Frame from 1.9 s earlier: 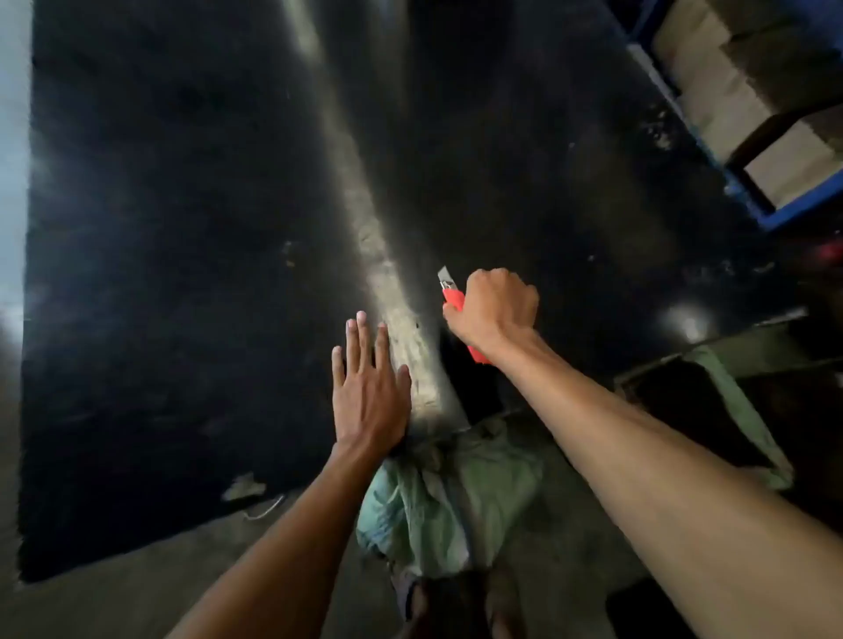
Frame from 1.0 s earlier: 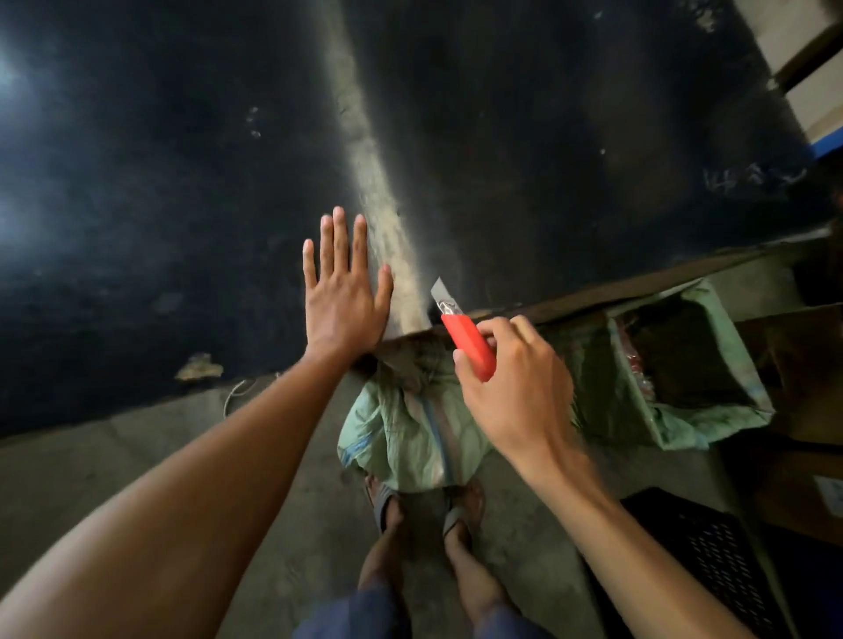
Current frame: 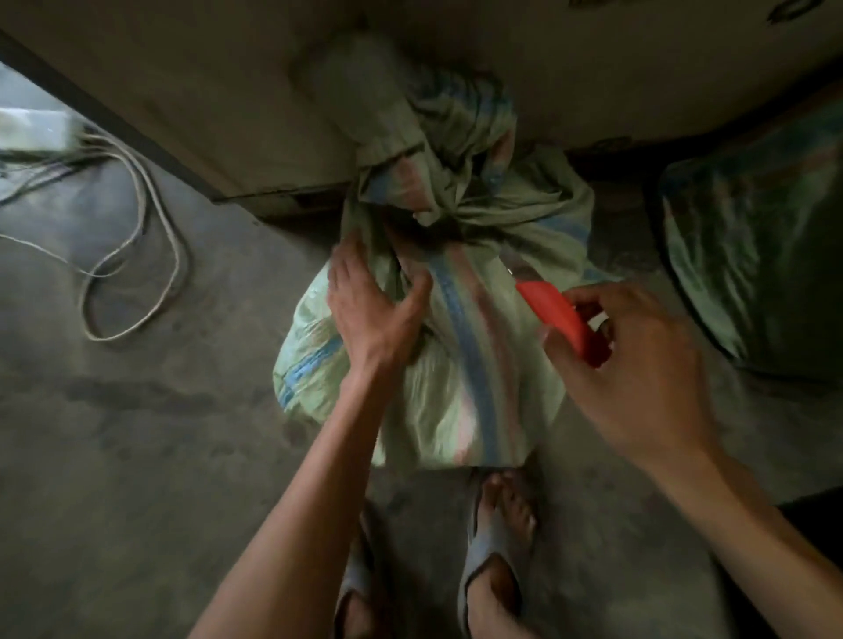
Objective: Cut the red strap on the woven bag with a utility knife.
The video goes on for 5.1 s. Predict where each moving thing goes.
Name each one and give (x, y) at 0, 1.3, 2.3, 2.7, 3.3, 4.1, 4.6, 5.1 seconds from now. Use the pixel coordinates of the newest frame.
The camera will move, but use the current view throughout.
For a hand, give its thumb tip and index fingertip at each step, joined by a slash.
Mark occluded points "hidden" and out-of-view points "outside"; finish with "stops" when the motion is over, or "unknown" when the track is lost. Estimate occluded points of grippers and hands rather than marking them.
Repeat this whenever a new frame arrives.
red utility knife: (558, 318) hidden (311, 296) (328, 295) (369, 284) (344, 280) (334, 266) (373, 269)
green striped woven bag with red strap: (448, 310) (386, 291) (313, 340) (321, 347) (312, 367) (297, 361) (305, 347) (313, 329)
left hand: (426, 269)/(362, 240) (294, 202)/(307, 181) (204, 251)/(195, 215) (217, 273)/(202, 208) (14, 284)/(193, 256) (108, 235)/(182, 253) (124, 237)/(211, 245) (113, 215)/(198, 203)
right hand: (543, 336)/(558, 311) (260, 379)/(242, 304) (292, 343)/(290, 242) (308, 338)/(302, 242) (340, 319)/(335, 238) (342, 303)/(319, 243) (327, 296)/(320, 206) (340, 302)/(347, 221)

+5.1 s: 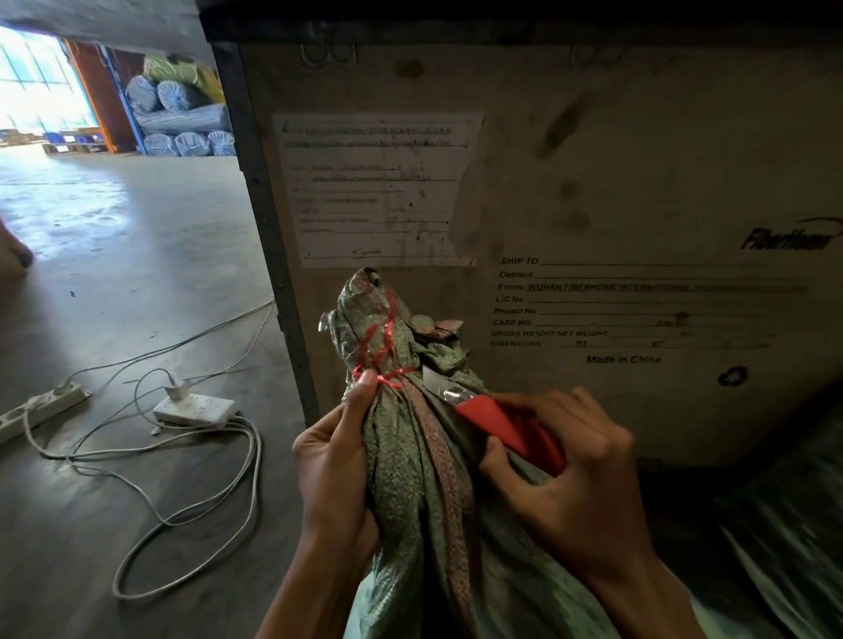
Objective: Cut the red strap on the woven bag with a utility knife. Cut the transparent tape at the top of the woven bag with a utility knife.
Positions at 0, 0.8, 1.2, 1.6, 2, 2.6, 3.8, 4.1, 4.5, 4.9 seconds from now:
red utility knife: (506, 427) (497, 425) (487, 422) (478, 420) (489, 429) (489, 428) (474, 415) (578, 367) (542, 364) (503, 374)
green striped woven bag with red strap: (428, 514) (434, 517) (438, 518) (436, 515) (437, 522) (437, 519) (442, 508) (506, 522) (478, 527) (442, 529)
left hand: (375, 381)/(398, 396) (388, 383)/(414, 406) (397, 387)/(425, 410) (392, 387)/(410, 413) (398, 394)/(415, 408) (392, 386)/(412, 408) (403, 385)/(409, 434) (490, 421)/(473, 489) (440, 403)/(434, 371) (403, 394)/(411, 392)
right hand: (486, 441)/(490, 403) (483, 443)/(492, 398) (484, 434)/(493, 388) (473, 433)/(477, 385) (475, 445)/(478, 403) (475, 443)/(485, 402) (475, 418)/(487, 382) (564, 369)/(575, 340) (549, 379)/(531, 362) (511, 396)/(491, 378)

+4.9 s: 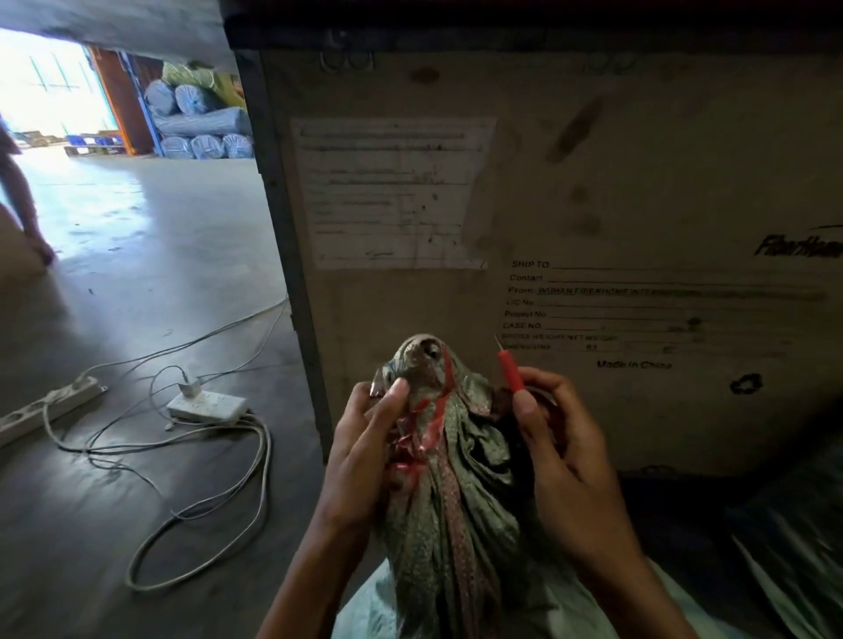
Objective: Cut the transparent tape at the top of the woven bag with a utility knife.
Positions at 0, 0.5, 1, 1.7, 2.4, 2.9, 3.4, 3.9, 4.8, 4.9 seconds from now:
red utility knife: (514, 375) (532, 366) (507, 377) (484, 396) (467, 406) (461, 407) (454, 434) (534, 405) (574, 399) (577, 396)
green striped woven bag with red strap: (450, 527) (469, 521) (445, 520) (446, 519) (439, 514) (436, 517) (420, 517) (461, 538) (499, 551) (499, 551)
left hand: (414, 393)/(421, 392) (426, 420)/(430, 384) (381, 391)/(447, 411) (371, 381)/(427, 405) (375, 379)/(426, 404) (369, 378)/(413, 393) (337, 375)/(380, 382) (407, 399)/(447, 409) (461, 448)/(464, 402) (446, 443)/(457, 402)
right hand: (522, 397)/(501, 379) (545, 388)/(518, 370) (518, 396)/(490, 381) (505, 408)/(478, 393) (489, 413)/(464, 393) (484, 416)/(453, 401) (469, 440)/(447, 459) (486, 428)/(488, 400) (538, 413)/(535, 403) (534, 408)/(534, 397)

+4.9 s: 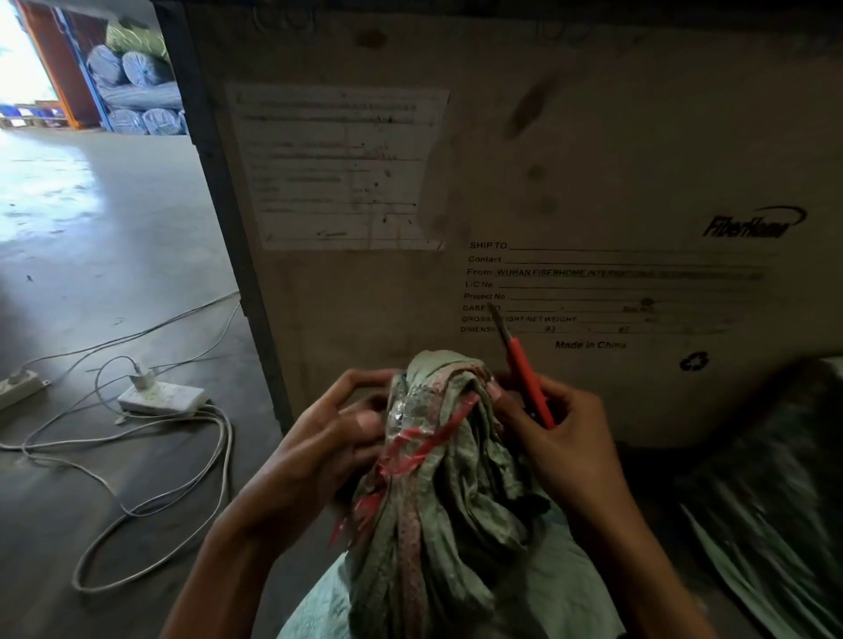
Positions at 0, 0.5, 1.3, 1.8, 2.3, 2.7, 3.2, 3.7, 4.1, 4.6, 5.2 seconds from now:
red utility knife: (528, 377) (527, 375) (523, 378) (489, 360) (404, 405) (396, 412) (398, 408) (380, 461) (470, 380) (479, 388) (502, 377)
green striped woven bag with red strap: (448, 534) (436, 531) (438, 521) (426, 506) (409, 516) (390, 507) (404, 510) (378, 519) (409, 520) (416, 522) (439, 524)
left hand: (393, 429)/(409, 386) (414, 434)/(381, 380) (382, 394)/(389, 374) (379, 390)/(375, 388) (379, 366)/(366, 395) (317, 366)/(335, 388) (344, 374)/(343, 407) (299, 370)/(300, 407) (348, 366)/(360, 392) (341, 374)/(386, 383) (409, 406)/(407, 363)
right hand: (486, 389)/(487, 378) (486, 385)/(492, 375) (482, 399)/(504, 380) (472, 391)/(483, 374) (419, 413)/(427, 402) (420, 425)/(410, 403) (413, 428)/(410, 403) (389, 464)/(387, 444) (437, 415)/(469, 383) (457, 424)/(465, 386) (468, 394)/(492, 376)

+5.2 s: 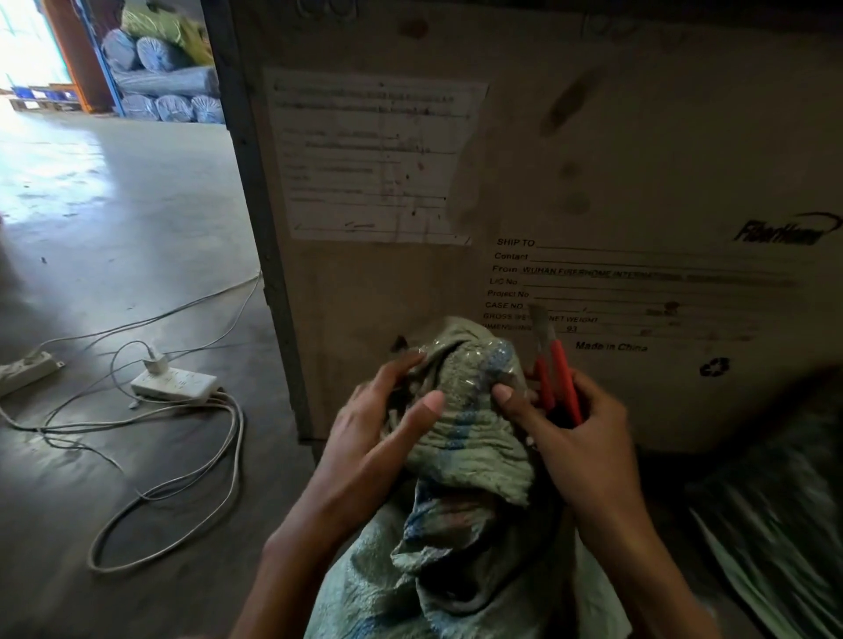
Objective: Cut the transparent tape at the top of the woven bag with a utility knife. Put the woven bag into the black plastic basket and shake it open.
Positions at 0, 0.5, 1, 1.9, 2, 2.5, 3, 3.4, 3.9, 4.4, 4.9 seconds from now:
red utility knife: (561, 375) (569, 406) (700, 638) outside stops
green striped woven bag with red strap: (468, 520) (442, 549) outside outside outside (558, 589) (615, 570) (584, 532) (566, 509) (557, 516) (562, 536)
left hand: (443, 401)/(437, 358) (381, 436)/(373, 383) (420, 485)/(440, 418) (517, 503)/(583, 481) (513, 489)/(575, 464) (516, 429)/(523, 346) (585, 472)/(532, 372) (541, 405)/(544, 408) (510, 399)/(506, 410) (431, 394)/(453, 400) (491, 445)/(449, 375)
right hand: (498, 392)/(520, 375) (536, 414)/(538, 406) outside outside (708, 527)/(680, 558) (631, 373)/(581, 367) (729, 383)/(676, 418) (591, 439)/(585, 419) (628, 427)/(615, 417) (717, 429)/(698, 410) (712, 427)/(724, 406)

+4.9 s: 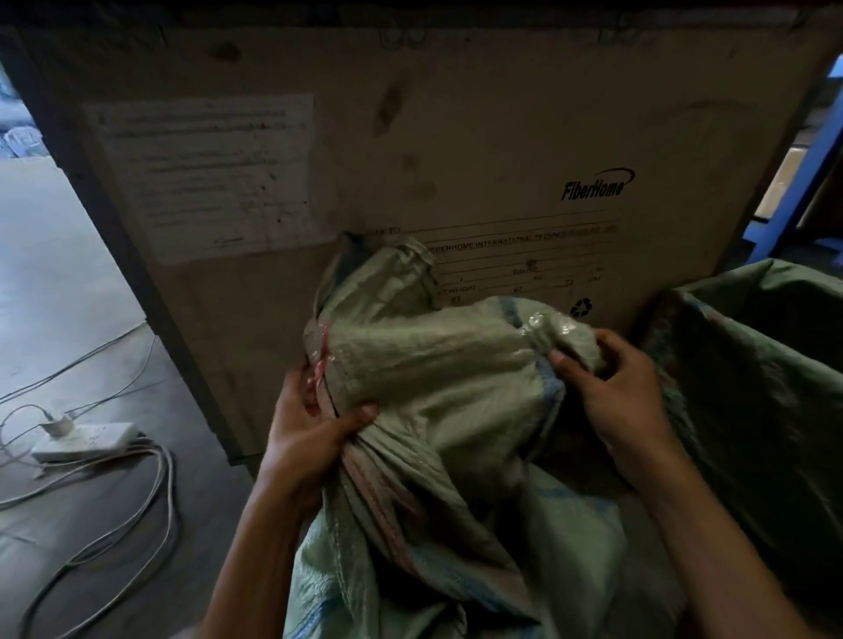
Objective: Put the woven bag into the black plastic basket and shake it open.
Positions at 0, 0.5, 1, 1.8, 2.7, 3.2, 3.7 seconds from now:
green striped woven bag with red strap: (441, 468) (441, 466) (449, 460) outside hidden hidden hidden
left hand: (379, 410)/(334, 359) (402, 411)/(370, 344) (336, 394)/(328, 402) outside unknown
right hand: (547, 353)/(554, 334) (462, 408)/(523, 326) (554, 362)/(555, 355) outside unknown

